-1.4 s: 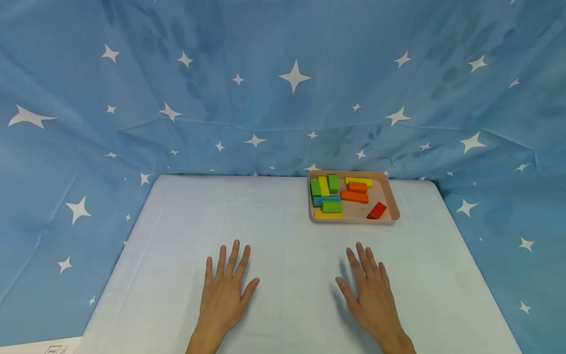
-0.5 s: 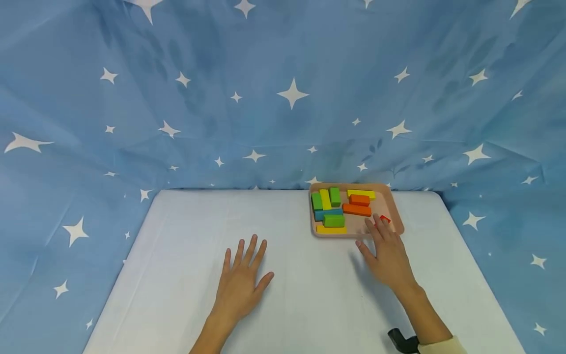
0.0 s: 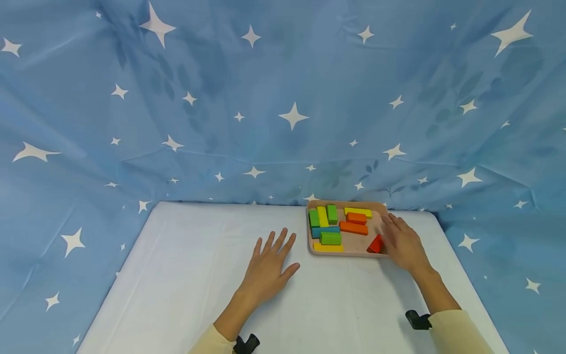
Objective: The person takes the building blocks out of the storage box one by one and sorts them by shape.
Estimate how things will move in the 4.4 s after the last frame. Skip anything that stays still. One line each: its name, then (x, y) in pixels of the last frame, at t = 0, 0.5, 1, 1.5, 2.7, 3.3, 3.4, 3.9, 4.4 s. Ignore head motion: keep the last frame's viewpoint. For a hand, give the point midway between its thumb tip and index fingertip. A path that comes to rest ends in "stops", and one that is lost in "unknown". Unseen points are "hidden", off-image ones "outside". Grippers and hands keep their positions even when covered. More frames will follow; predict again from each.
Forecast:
green rectangular block: (331, 238) (331, 238) (331, 238) (336, 241) (337, 234) (283, 231) (273, 233) (244, 249) (239, 266)
left hand: (301, 251) (324, 237) (337, 238) (343, 242) (348, 237) (290, 233) (280, 234) (252, 250) (246, 268)

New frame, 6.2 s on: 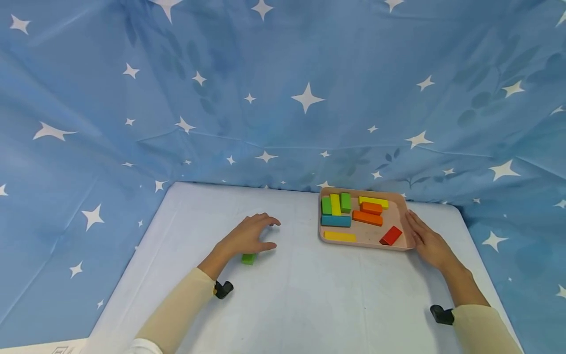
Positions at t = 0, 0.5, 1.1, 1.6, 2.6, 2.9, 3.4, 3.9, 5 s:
short orange block: (371, 207) (371, 207) (371, 207) (374, 211) (373, 213) (367, 209) (341, 197) (300, 220) (272, 252)
left hand: (281, 236) (330, 221) (366, 215) (381, 216) (382, 214) (376, 211) (352, 202) (309, 224) (279, 256)

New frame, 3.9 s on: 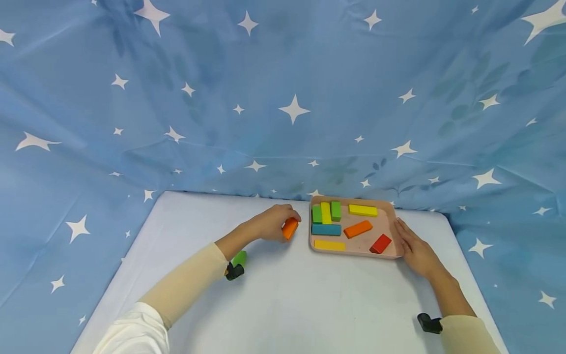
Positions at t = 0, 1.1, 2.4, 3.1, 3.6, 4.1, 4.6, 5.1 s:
short orange block: (290, 228) (261, 262) (267, 257) stops
left hand: (299, 232) (269, 265) (281, 258) (334, 241) (366, 241) (386, 245) (395, 250) (394, 247)

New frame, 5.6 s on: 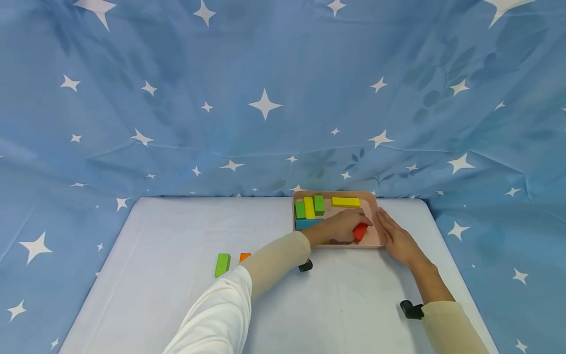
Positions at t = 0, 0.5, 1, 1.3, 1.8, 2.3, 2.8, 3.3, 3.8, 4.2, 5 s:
red rectangular block: (360, 231) (332, 231) (303, 243) (286, 254) (273, 265) stops
left hand: (371, 233) (345, 232) (313, 245) (296, 255) (281, 265) (280, 267) (280, 267) (280, 267) (298, 239) (312, 216) (310, 218)

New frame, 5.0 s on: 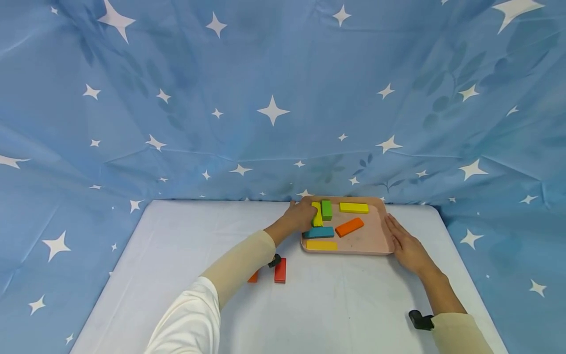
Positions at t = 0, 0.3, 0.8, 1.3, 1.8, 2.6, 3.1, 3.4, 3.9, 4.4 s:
green rectangular block: hidden hidden (315, 216) (309, 223) (304, 242) (309, 276) stops
left hand: (317, 222) (318, 221) (323, 216) (317, 226) (314, 247) (317, 282) (318, 283) (318, 283) (325, 269) (336, 238)

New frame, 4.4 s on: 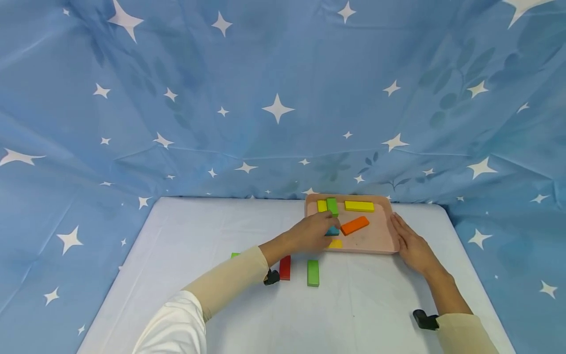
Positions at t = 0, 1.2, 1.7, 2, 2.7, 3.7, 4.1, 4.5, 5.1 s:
green rectangular block: (333, 206) (338, 210) (337, 214) (336, 214) (341, 213) (341, 241) (342, 258) (342, 273) (341, 281)
left hand: (341, 236) (345, 211) (345, 216) (343, 217) (350, 219) (350, 249) (351, 266) (351, 281) (349, 290)

